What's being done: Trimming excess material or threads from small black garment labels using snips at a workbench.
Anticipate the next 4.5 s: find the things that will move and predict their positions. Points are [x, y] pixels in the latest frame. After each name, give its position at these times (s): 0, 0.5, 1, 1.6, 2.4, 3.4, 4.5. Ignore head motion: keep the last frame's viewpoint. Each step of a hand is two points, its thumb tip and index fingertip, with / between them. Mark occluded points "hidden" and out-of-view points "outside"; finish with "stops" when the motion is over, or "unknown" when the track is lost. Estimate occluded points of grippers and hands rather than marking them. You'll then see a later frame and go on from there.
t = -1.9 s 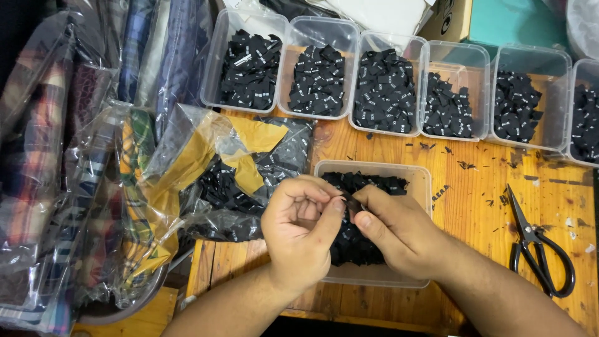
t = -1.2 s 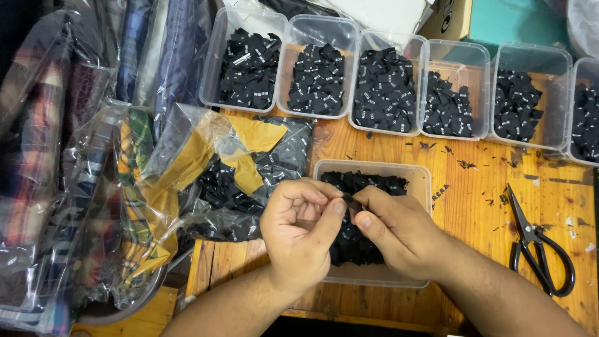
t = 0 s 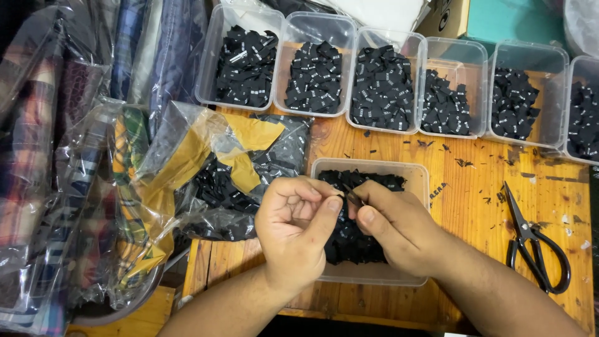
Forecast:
small black thread snips: [358, 201] [354, 203] [355, 202] [382, 183] [387, 201] [396, 197] [403, 196]
small black garment label: [343, 195] [342, 194] [344, 194] [356, 197] [359, 200] [357, 193] [366, 198]
left hand: [336, 200]/[316, 200] [333, 198]/[316, 196] [336, 198]/[317, 196] [347, 203]/[327, 197] [352, 203]/[338, 197] [354, 202]/[341, 194] [362, 203]/[362, 193]
right hand: [364, 211]/[352, 218] [358, 216]/[353, 219] [358, 214]/[353, 216] [388, 198]/[367, 196] [356, 214]/[365, 195] [365, 201]/[370, 192] [367, 202]/[373, 195]

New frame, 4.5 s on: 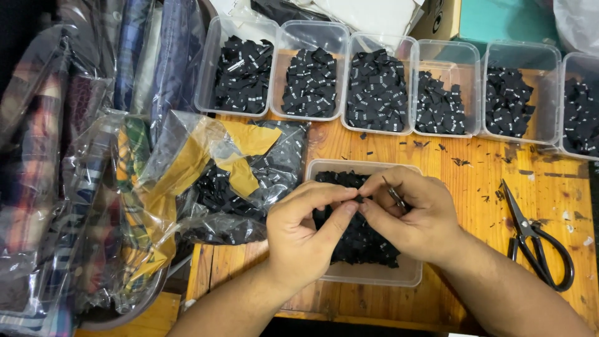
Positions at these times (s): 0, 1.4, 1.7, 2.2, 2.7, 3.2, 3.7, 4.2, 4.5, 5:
small black thread snips: [396, 196] [395, 199] [397, 200] [396, 209] [397, 206] [401, 201] [436, 163] [427, 147] [428, 139] [434, 138]
small black garment label: [359, 198] [360, 204] [364, 208] [357, 208] [360, 209] [358, 207] [398, 174] [387, 163] [393, 156] [396, 147]
left hand: [354, 203]/[354, 194] [359, 207]/[355, 204] [360, 212]/[359, 207] [356, 209]/[361, 197] [363, 209]/[361, 201] [362, 209]/[353, 200] [288, 157]/[290, 157] [310, 167]/[312, 166] [318, 169]/[321, 170] [324, 173]/[328, 172]
right hand: [361, 203]/[366, 195] [364, 208]/[367, 204] [369, 208]/[372, 206] [361, 214]/[363, 206] [362, 214]/[368, 215] [361, 216]/[367, 211] [409, 167]/[403, 178] [400, 152]/[399, 172] [403, 142]/[412, 167] [404, 133]/[409, 157]

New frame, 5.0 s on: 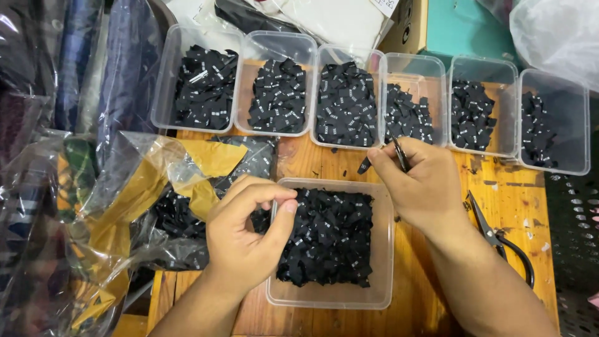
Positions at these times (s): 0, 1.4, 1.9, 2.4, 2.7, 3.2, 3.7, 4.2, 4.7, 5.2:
small black thread snips: [402, 156] [321, 274] [330, 242] [315, 250] [302, 259] [314, 259] [348, 211] [352, 189] [347, 192] [324, 209]
small black garment label: hidden hidden hidden hidden hidden hidden [312, 216] [240, 175] [215, 181] [217, 197]
left hand: [289, 198]/[293, 197] [259, 188]/[265, 178] [267, 186]/[270, 180] [275, 196]/[282, 177] [272, 197]/[281, 179] [273, 196]/[282, 180] [306, 227]/[305, 208] [242, 180]/[247, 167] [216, 190]/[221, 174] [208, 184]/[216, 187]
right hand: [373, 151]/[379, 175] [335, 266]/[293, 260] [341, 238]/[333, 228] [328, 252]/[307, 238] [310, 244]/[298, 246] [325, 250]/[296, 246] [322, 222]/[318, 204] [330, 188]/[326, 185] [325, 192]/[325, 185] [340, 212]/[346, 209]

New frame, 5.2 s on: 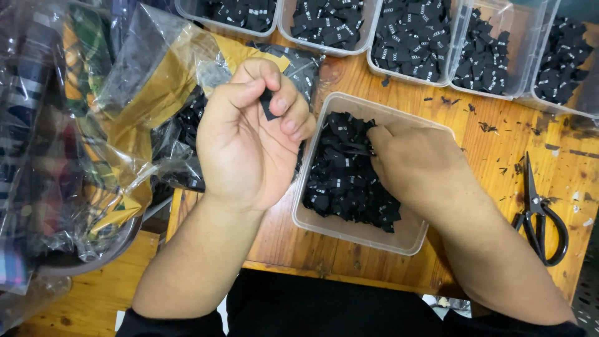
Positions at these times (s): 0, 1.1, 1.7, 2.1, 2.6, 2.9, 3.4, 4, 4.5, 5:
small black thread snips: [363, 150] outside [589, 93] [562, 115] [464, 130] [428, 135] [363, 155] [412, 144] [478, 118] [579, 81]
small black garment label: [269, 104] [291, 111] [276, 113] hidden hidden hidden hidden hidden hidden hidden
small black garment label: hidden hidden hidden hidden hidden hidden [364, 128] [379, 130] [429, 101] hidden
left hand: [259, 85]/[270, 90] [268, 86]/[299, 99] [272, 87]/[303, 92] outside [362, 127]/[377, 125] [336, 127]/[336, 148] [335, 104]/[363, 103] [376, 135]/[380, 119] [372, 116]/[378, 98] [357, 105]/[371, 96]
right hand: [381, 155]/[388, 152] [592, 71]/[583, 83] [546, 70]/outside [519, 100]/[558, 37] [444, 127]/[437, 87] [415, 138]/[407, 101] [370, 162]/[385, 152] [384, 144]/[377, 148] [433, 116]/[428, 118] [577, 82]/[563, 92]

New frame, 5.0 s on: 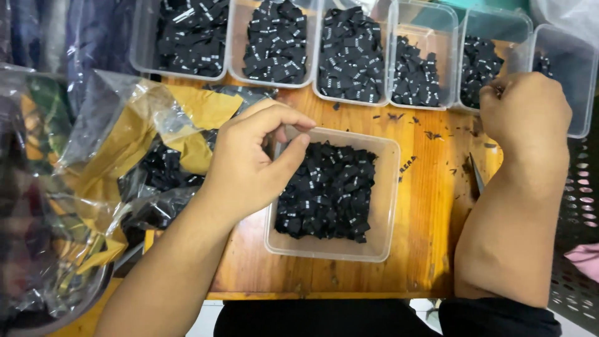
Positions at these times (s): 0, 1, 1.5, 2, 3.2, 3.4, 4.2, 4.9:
small black thread snips: [497, 91] [336, 173] [365, 168] [381, 163] outside [552, 109] [336, 191] [369, 222]
small black garment label: hidden hidden [337, 176] [329, 167] [566, 116] hidden hidden hidden
left hand: [301, 137]/[311, 129] [286, 144]/[304, 142] [330, 183]/[334, 179] [319, 168]/[321, 171] [315, 165]/[322, 156] [322, 154]/[327, 147] [293, 143]/[307, 134] [321, 166]/[337, 157]
right hand: [494, 92]/[487, 101] [346, 168]/[349, 167] [339, 188]/[344, 176] [345, 187]/[342, 167] [586, 96]/[581, 99] [554, 102]/[570, 116] [361, 180]/[328, 167] [339, 180]/[336, 178]

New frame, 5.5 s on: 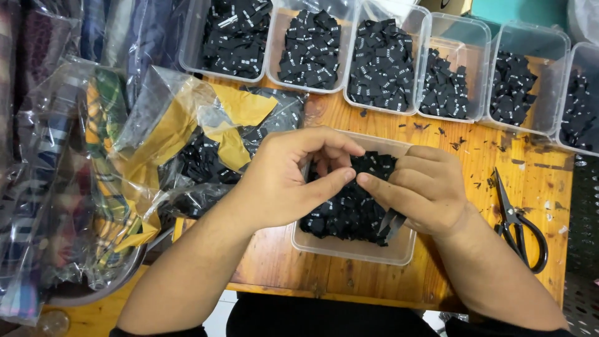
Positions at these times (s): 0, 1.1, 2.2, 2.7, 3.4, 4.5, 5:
small black thread snips: [391, 224] [399, 184] [370, 168] [370, 169] [368, 171] [368, 179] [368, 179]
small black garment label: [358, 165] [365, 175] [355, 152] [358, 156] [356, 156] [363, 171] [363, 172]
left hand: [351, 171]/[361, 155] [364, 180]/[374, 166] [350, 157]/[353, 138] [354, 165]/[357, 141] [345, 160]/[344, 154] [355, 173]/[356, 167] [355, 173]/[355, 171]
right hand: [368, 182]/[363, 178] [364, 185]/[367, 185] [374, 181]/[365, 192] stops

